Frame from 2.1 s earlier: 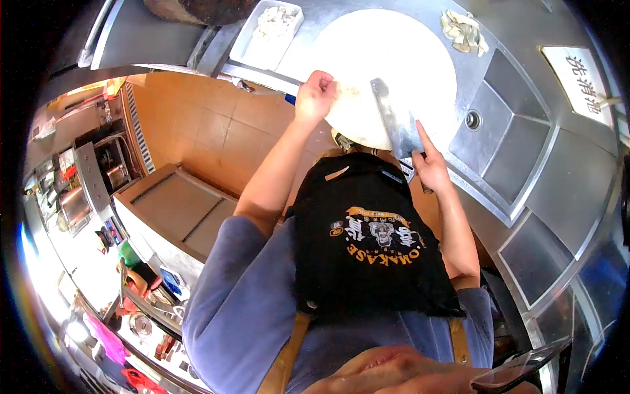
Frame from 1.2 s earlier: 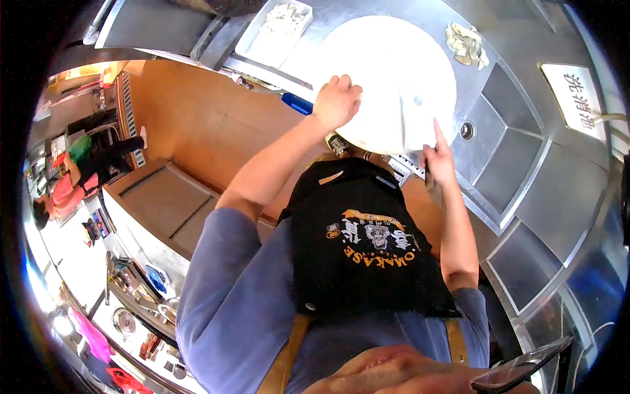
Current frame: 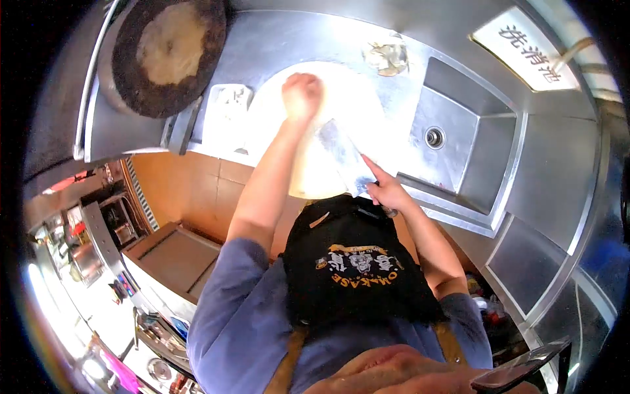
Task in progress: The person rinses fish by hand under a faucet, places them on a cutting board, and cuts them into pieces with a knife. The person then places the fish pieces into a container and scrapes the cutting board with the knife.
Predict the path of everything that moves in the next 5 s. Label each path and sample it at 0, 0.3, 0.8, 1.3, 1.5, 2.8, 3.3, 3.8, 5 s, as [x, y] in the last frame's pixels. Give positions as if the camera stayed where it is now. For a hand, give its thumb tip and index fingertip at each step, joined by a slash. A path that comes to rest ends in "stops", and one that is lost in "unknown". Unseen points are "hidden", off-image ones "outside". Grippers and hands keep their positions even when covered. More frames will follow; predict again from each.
steel cleaver: [345, 160] [360, 168] [357, 154] [367, 149] [314, 142] [322, 171] [318, 157] [369, 160] [349, 183]
pale fish slice: hidden [387, 59] [349, 70] [293, 139] [290, 132] [293, 144] [241, 105] hidden hidden
small fish scrap: hidden hidden [360, 84] [355, 81] [355, 81] [355, 81] [355, 81] [346, 94] [307, 123]
left hand: [315, 83]/[315, 82] [387, 65]/[378, 62] [342, 58]/[340, 59] [286, 167]/[286, 169] [286, 133]/[283, 128] [287, 140]/[282, 136] [247, 105]/[243, 99] [340, 94]/[338, 94] [308, 127]/[303, 122]
right hand: [371, 187]/[365, 156] [375, 179]/[366, 152] [381, 183]/[374, 153] [380, 184]/[385, 153] [343, 176]/[333, 142] [338, 197]/[338, 166] [339, 188]/[337, 156] [384, 195]/[385, 166] [373, 214]/[368, 186]

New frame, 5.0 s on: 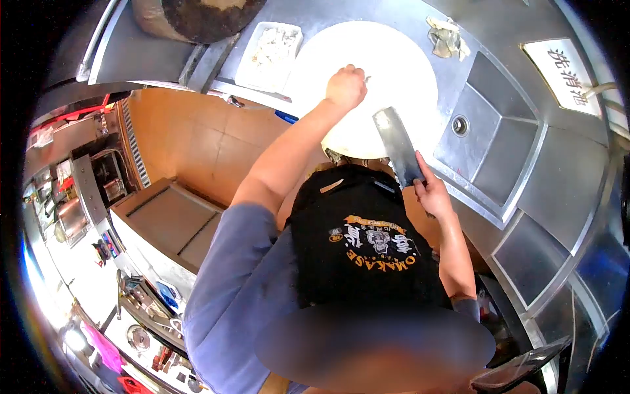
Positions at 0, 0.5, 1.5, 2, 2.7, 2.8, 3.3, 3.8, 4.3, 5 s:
steel cleaver: [398, 148] [405, 134] [409, 131] [421, 124] [421, 122] [422, 121] [412, 91] [394, 102] [377, 97] [373, 77]
small fish scrap: [366, 79] [305, 36] hidden hidden hidden hidden hidden hidden hidden hidden
broad grey fish fillet: hidden hidden [404, 41] [345, 88] [368, 43] [380, 48] [372, 90] [363, 97] [365, 95] [378, 90]
left hand: [364, 83]/[359, 77] [323, 48]/[318, 40] [411, 29]/[406, 23] [337, 96]/[322, 93] [363, 49]/[365, 38] [366, 68]/[380, 57] [351, 117]/[356, 109] [345, 113]/[344, 109] [346, 116]/[344, 108] [369, 91]/[370, 87]
right hand: [417, 183]/[418, 153] [419, 168]/[420, 139] [424, 162]/[424, 132] [427, 159]/[436, 133] [429, 157]/[437, 131] [429, 156]/[436, 131] [438, 126]/[432, 98] [419, 124]/[410, 95] [405, 130]/[395, 99] [421, 98]/[392, 80]

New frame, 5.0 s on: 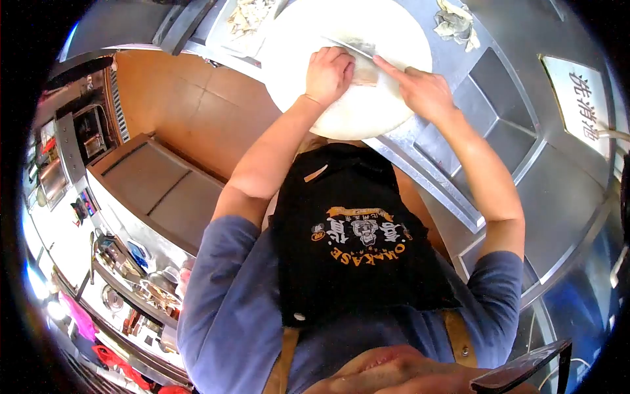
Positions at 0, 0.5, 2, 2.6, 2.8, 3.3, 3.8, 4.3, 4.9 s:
steel cleaver: [356, 50] [423, 81] [349, 67] [409, 130] [404, 126] [419, 137] [400, 131] [410, 107] [398, 132]
left hand: [351, 65]/[352, 61] [348, 67]/[349, 60] [341, 74]/[344, 68] [336, 59]/[339, 49] [349, 35]/[353, 37] [392, 110]/[386, 101] [377, 127]/[393, 104] [375, 131]/[392, 105] [373, 133]/[390, 106]
right hand: [409, 83]/[378, 57] [469, 118]/[447, 95] [379, 110]/[366, 71] [406, 169]/[422, 144] [398, 164]/[418, 141] [402, 168]/[429, 154] [389, 163]/[414, 146] [400, 140]/[420, 122] [389, 162]/[409, 142]

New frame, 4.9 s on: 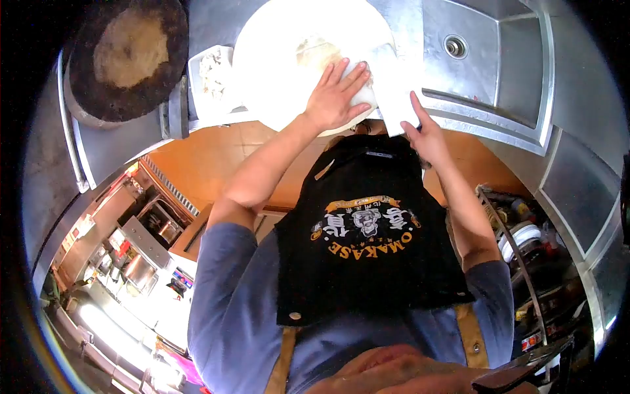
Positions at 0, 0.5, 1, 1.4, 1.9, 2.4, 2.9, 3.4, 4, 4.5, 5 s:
steel cleaver: [394, 91] [390, 92] [391, 102] [418, 95] [288, 86] [337, 65] [374, 58] [382, 59] [293, 67] [353, 33] [311, 53]
broad grey fish fillet: [317, 52] [317, 52] [317, 52] [326, 55] [260, 61] hidden hidden hidden hidden hidden hidden
narrow grey fish strip: hidden hidden hidden hidden hidden hidden outside [319, 16] [307, 62] [309, 59] [304, 70]
left hand: [368, 106]/[367, 73] [367, 107]/[365, 74] [368, 109]/[363, 74] [309, 46]/[304, 32] [266, 70]/[252, 65] [277, 10]/[275, 10] outside [303, 24]/[297, 19] [299, 78]/[293, 82] [290, 87]/[288, 90] [291, 95]/[288, 97]
right hand: [403, 124]/[412, 94] [399, 124]/[406, 95] [405, 135]/[412, 104] [425, 135]/[438, 104] [319, 110]/[309, 69] [369, 96]/[359, 61] [404, 87]/[396, 52] [406, 91]/[405, 58] [361, 62]/[314, 57] [419, 13]/[369, 21] [380, 46]/[335, 43]

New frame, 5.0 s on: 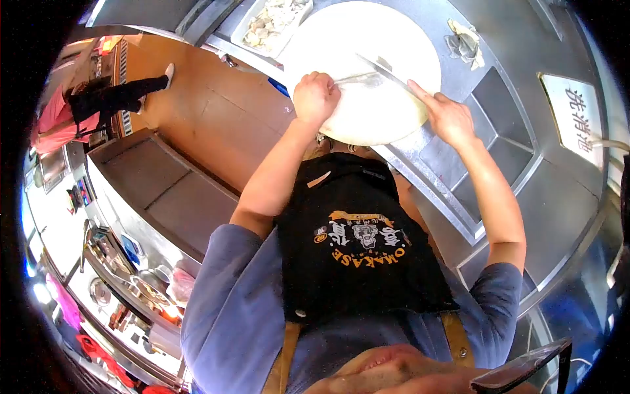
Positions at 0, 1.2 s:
steel cleaver: [386, 74] [399, 112]
narrow grey fish strip: [362, 78] [339, 65]
left hand: [334, 87]/[331, 87] [336, 69]/[330, 63]
right hand: [435, 111]/[411, 84] [407, 145]/[419, 119]

